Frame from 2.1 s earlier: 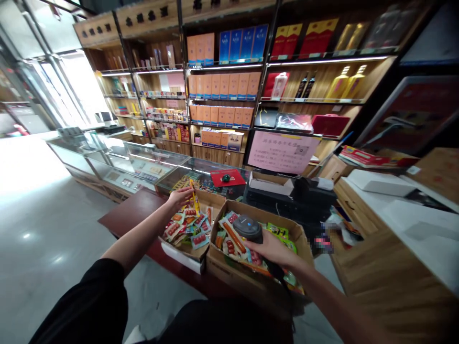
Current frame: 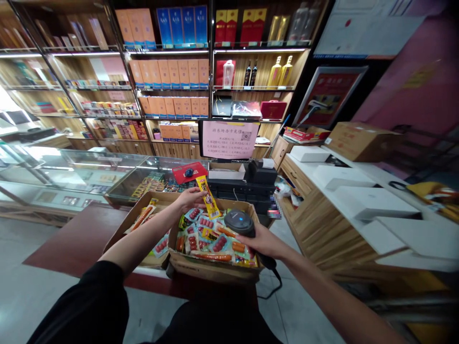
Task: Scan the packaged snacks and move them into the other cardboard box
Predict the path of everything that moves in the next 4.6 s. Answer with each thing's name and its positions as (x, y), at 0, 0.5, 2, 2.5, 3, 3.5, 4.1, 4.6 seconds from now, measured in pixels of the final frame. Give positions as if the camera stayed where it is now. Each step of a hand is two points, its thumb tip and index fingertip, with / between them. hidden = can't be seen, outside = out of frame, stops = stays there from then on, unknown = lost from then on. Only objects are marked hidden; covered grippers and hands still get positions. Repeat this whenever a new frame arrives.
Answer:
black handheld barcode scanner: (240, 224) (236, 224) (241, 226) (258, 231) (252, 217) (234, 201) (226, 212) (230, 205)
small light blue snack packet: hidden hidden hidden hidden (214, 207) (210, 196) (206, 193) (157, 197)
left hand: (210, 192)/(204, 192) (205, 191)/(199, 192) (211, 209)/(209, 209) (224, 238)/(218, 233) (215, 205)/(216, 208) (213, 192)/(212, 195) (210, 189)/(208, 189) (162, 195)/(160, 195)
right hand: (233, 239)/(232, 232) (228, 239)/(228, 231) (230, 238)/(236, 237) (251, 244)/(255, 242) (245, 229)/(250, 232) (230, 213)/(232, 214) (222, 224)/(222, 216) (225, 215)/(228, 212)

